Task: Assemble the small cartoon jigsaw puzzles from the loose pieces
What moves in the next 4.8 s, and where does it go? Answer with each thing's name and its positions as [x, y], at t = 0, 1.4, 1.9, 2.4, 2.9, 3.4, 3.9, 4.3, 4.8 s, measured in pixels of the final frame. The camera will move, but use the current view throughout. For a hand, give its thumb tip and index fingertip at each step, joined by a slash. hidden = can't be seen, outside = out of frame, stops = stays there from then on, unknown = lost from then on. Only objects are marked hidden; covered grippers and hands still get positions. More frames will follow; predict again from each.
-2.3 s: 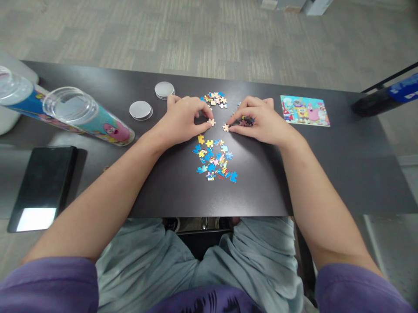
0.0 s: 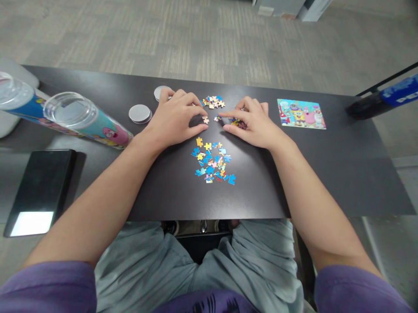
pale blue puzzle piece: [216, 118] [215, 143] hidden hidden hidden hidden hidden hidden hidden
pink puzzle piece: [206, 120] [207, 126] [217, 128] hidden hidden hidden hidden hidden hidden
yellow and blue puzzle piece: hidden hidden [193, 106] [203, 116] [203, 117] [211, 129] [210, 133] [208, 129] [206, 133]
left hand: [206, 126]/[208, 122] [203, 123]/[199, 120] [194, 103]/[192, 103] [199, 115]/[199, 118] [201, 121]/[204, 118] [211, 128]/[207, 125] [208, 129]/[205, 126] [203, 126]/[202, 126] [206, 130]/[205, 129]
right hand: [222, 127]/[218, 119] [216, 145]/[217, 146] [221, 129]/[217, 130] [230, 121]/[227, 119] [229, 123]/[224, 118] [227, 125]/[221, 121] [216, 136]/[209, 134] [216, 140]/[207, 137] [226, 126]/[223, 125]

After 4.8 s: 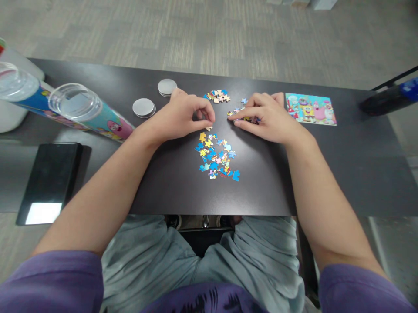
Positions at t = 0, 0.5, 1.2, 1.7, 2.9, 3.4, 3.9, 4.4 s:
blue puzzle piece: hidden hidden hidden hidden [204, 104] [209, 119] [208, 133] [208, 133]
left hand: [210, 125]/[209, 124] [204, 127]/[205, 126] [206, 111]/[214, 112] [205, 114]/[210, 110] [202, 110]/[207, 102] [204, 120]/[208, 117] [201, 117]/[209, 118] [210, 119]/[210, 113]
right hand: [231, 121]/[227, 120] [233, 120]/[227, 116] [223, 127]/[216, 118] [231, 119]/[229, 109] [219, 138]/[210, 133] [224, 125]/[219, 115] [212, 127]/[209, 112] [221, 117]/[218, 106]

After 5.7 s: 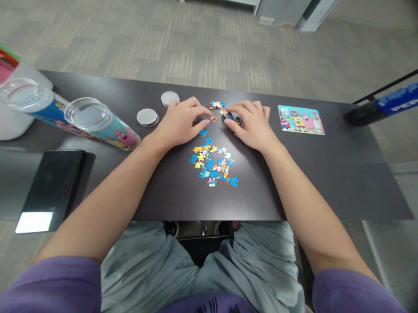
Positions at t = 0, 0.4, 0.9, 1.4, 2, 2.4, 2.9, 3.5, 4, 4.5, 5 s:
blue puzzle piece: hidden hidden hidden hidden [222, 107] [209, 117] [212, 120] [225, 117] hidden hidden hidden
yellow puzzle piece: hidden hidden hidden hidden hidden hidden hidden [204, 119] [198, 121] [192, 123] [198, 143]
left hand: [207, 122]/[212, 118] [205, 123]/[211, 122] [207, 125]/[213, 122] [205, 116]/[214, 108] [218, 109]/[222, 108] [207, 120]/[207, 116] [205, 119]/[205, 112] [197, 119]/[201, 115] [198, 127]/[202, 116] [186, 123]/[186, 119] [192, 142]/[189, 130]
right hand: [224, 120]/[222, 112] [224, 118]/[221, 118] [226, 118]/[223, 121] [221, 127]/[213, 125] [233, 119]/[229, 117] [224, 121]/[221, 116] [214, 120]/[212, 118] [224, 118]/[219, 117] [217, 121]/[212, 121] [221, 119]/[216, 122] [208, 125]/[201, 117]

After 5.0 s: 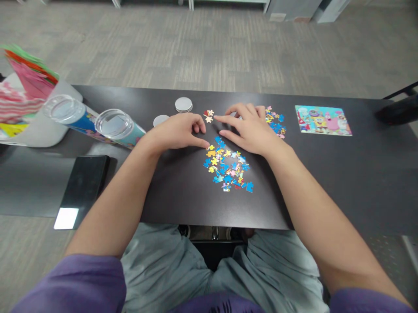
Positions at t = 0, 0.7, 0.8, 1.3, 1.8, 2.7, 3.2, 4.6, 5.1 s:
pile of blue and yellow puzzle pieces: [227, 167] [227, 167] [227, 167] [227, 167] [227, 167] [227, 167] [229, 168] [201, 152] [199, 153]
pile of pink, blue and yellow puzzle pieces: [272, 123] [272, 123] [272, 123] [272, 123] [272, 123] [272, 123] [272, 123] [280, 125] [273, 122]
red and white puzzle piece: [209, 119] [207, 121] [208, 121] [206, 136] [206, 136] [206, 136] hidden hidden hidden
left hand: [205, 146]/[201, 134] [202, 124]/[206, 121] [203, 125]/[204, 123] [204, 128]/[203, 125] [204, 126]/[206, 119] [210, 128]/[209, 129] [247, 168]/[238, 138] [225, 157]/[220, 134] [231, 168]/[222, 136]
right hand: [220, 129]/[213, 121] [225, 125]/[221, 123] [224, 125]/[220, 121] [228, 127]/[227, 128] [228, 127]/[225, 128] [240, 119]/[238, 118] [244, 141]/[240, 125] [241, 126]/[244, 105] [241, 121]/[260, 97]

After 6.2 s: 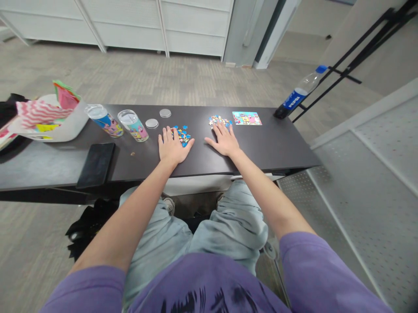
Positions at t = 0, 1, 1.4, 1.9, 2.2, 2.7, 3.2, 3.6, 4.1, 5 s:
pile of blue and yellow puzzle pieces: [178, 136] [182, 136] [187, 135] [191, 134] [190, 127] [191, 126] [187, 127] stops
left hand: [191, 139]/[172, 128] [187, 139]/[175, 124] [192, 144]/[178, 126] [201, 140]/[187, 123] [200, 131]/[190, 120] [199, 130]/[194, 119] [198, 138]/[193, 124] [191, 142]/[189, 130] [188, 144]/[191, 140] [180, 141]/[183, 136]
right hand: [203, 135]/[213, 123] [206, 132]/[214, 115] [189, 142]/[191, 129] [195, 129]/[198, 119] [197, 127]/[201, 118] [197, 128]/[198, 123] [195, 132]/[195, 128] [200, 136]/[197, 129] [202, 138]/[197, 130] [198, 138]/[194, 137]

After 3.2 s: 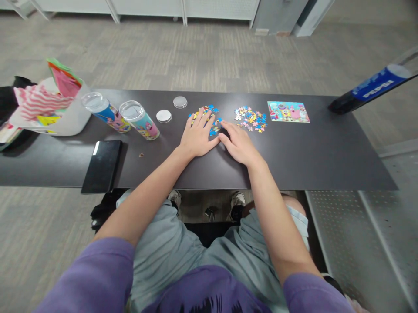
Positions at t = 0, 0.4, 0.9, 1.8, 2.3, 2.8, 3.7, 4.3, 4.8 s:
left hand: [219, 136]/[214, 117] [210, 142]/[209, 125] [207, 145]/[210, 138] [198, 139]/[201, 133] [201, 141]/[205, 135] [201, 139]/[200, 125] [204, 140]/[202, 123] [211, 139]/[208, 123] [210, 147]/[215, 140]
right hand: [217, 131]/[216, 123] [223, 136]/[219, 125] [224, 137]/[218, 125] [220, 138]/[215, 135] [220, 139]/[216, 138] [218, 137]/[213, 128] [209, 132]/[211, 123] [218, 135]/[216, 127] [224, 130]/[221, 121]

